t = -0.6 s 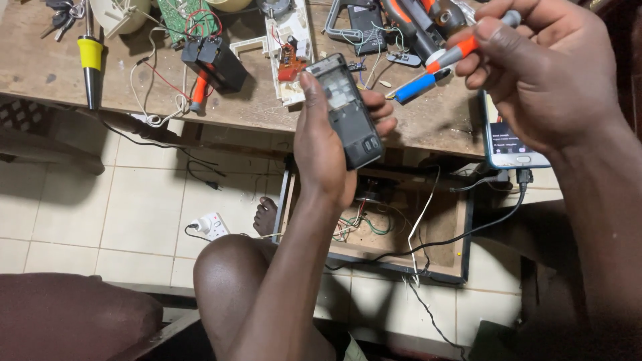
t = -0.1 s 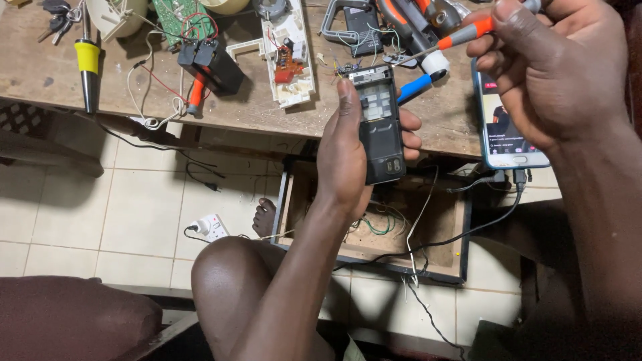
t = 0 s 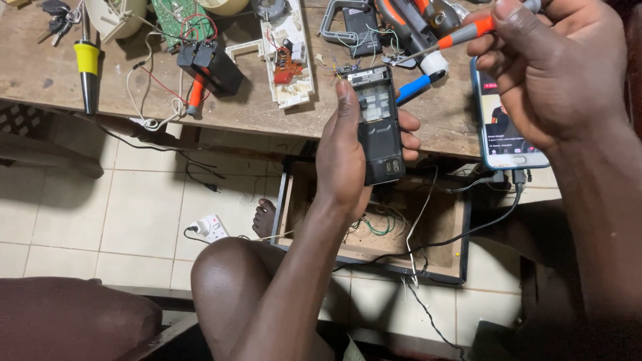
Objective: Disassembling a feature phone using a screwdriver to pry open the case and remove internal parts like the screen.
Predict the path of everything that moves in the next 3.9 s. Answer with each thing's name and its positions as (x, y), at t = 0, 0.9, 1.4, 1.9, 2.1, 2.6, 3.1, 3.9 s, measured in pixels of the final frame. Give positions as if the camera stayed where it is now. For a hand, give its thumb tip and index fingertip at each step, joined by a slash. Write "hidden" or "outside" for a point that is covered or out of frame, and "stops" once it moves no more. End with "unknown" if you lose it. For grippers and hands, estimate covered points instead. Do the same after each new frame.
black feature phone: (377, 125) (382, 127) (383, 133) (383, 143) (383, 144) (385, 145) (380, 146) (378, 146)
orange and grey screwdriver: (459, 37) (467, 36) (460, 40) (455, 44) (451, 48) (447, 52) stops
left hand: (343, 85)/(406, 117) (351, 85)/(408, 118) (357, 87)/(397, 87) (363, 90)/(378, 100) (363, 90)/(374, 87) (358, 90)/(373, 92) (365, 90)/(371, 90) (368, 92)/(369, 93)
right hand: (494, 5)/(502, 18) (495, 2)/(507, 18) (485, 2)/(494, 11) (478, 11)/(488, 21) (475, 14)/(484, 23) (467, 21)/(477, 25) stops

